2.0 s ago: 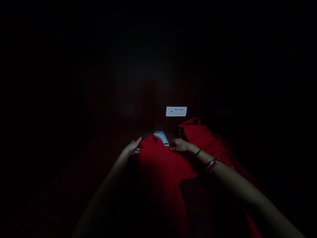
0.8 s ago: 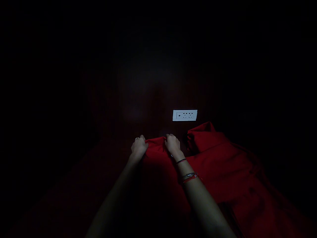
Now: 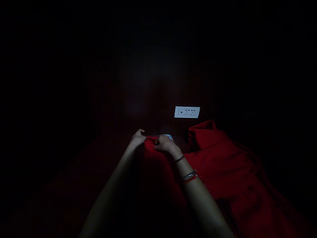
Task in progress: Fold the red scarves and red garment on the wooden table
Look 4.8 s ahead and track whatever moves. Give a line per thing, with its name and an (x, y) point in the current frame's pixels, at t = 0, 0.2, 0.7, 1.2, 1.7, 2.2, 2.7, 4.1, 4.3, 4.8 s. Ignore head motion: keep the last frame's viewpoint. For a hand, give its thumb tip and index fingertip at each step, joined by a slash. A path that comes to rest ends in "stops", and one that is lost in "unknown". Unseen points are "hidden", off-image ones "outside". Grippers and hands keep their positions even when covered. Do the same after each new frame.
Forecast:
left hand: (144, 139)/(144, 133) (143, 138)/(143, 133) (144, 135)/(144, 130) (144, 151)/(146, 148) (144, 148)/(144, 143) (149, 136)/(149, 133) (150, 137)/(150, 134) (144, 137)/(147, 134) (147, 139)/(148, 136) (143, 138)/(145, 136)
right hand: (156, 148)/(157, 147) (158, 149)/(157, 149) (156, 151)/(153, 149) (153, 149)/(150, 143) (153, 144)/(150, 135) (167, 137)/(167, 135) (164, 138)/(163, 131) (163, 135)/(163, 134) (157, 137)/(156, 132) (164, 135)/(163, 135)

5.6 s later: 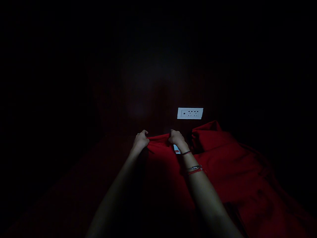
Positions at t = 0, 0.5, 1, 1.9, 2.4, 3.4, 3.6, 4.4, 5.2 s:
red garment: (168, 167) (175, 169) (176, 169) (177, 169) (177, 170) (176, 169) (176, 169) (174, 171) (170, 174)
left hand: (146, 141)/(148, 134) (170, 146)/(166, 147) (171, 151)/(170, 148) (171, 151)/(169, 148) (172, 152)/(170, 153) (168, 153)/(165, 152) (153, 150)/(158, 148) (146, 146)/(150, 145) (149, 145)/(150, 149)
right hand: (171, 141)/(170, 136) (179, 138)/(173, 135) unknown

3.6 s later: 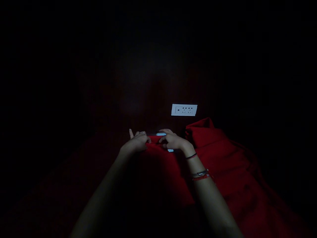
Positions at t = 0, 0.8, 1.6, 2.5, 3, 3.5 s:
red garment: (168, 167) (166, 168) (162, 171) (160, 175) (160, 177) (160, 174)
left hand: (146, 148)/(151, 145) (138, 144)/(143, 142) (142, 143)/(143, 146) (138, 140)/(137, 142) (137, 143)/(137, 145) (140, 139)/(141, 137)

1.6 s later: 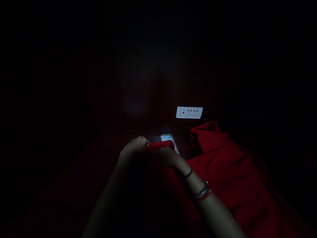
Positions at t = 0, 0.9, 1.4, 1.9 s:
red garment: (167, 176) (165, 179) (165, 182) (165, 178)
left hand: (147, 146)/(148, 149) (144, 144)/(142, 145) (142, 146)/(142, 148) (146, 143)/(146, 140)
right hand: (160, 158)/(156, 158) (151, 156)/(149, 158) (152, 157)/(150, 158) unknown

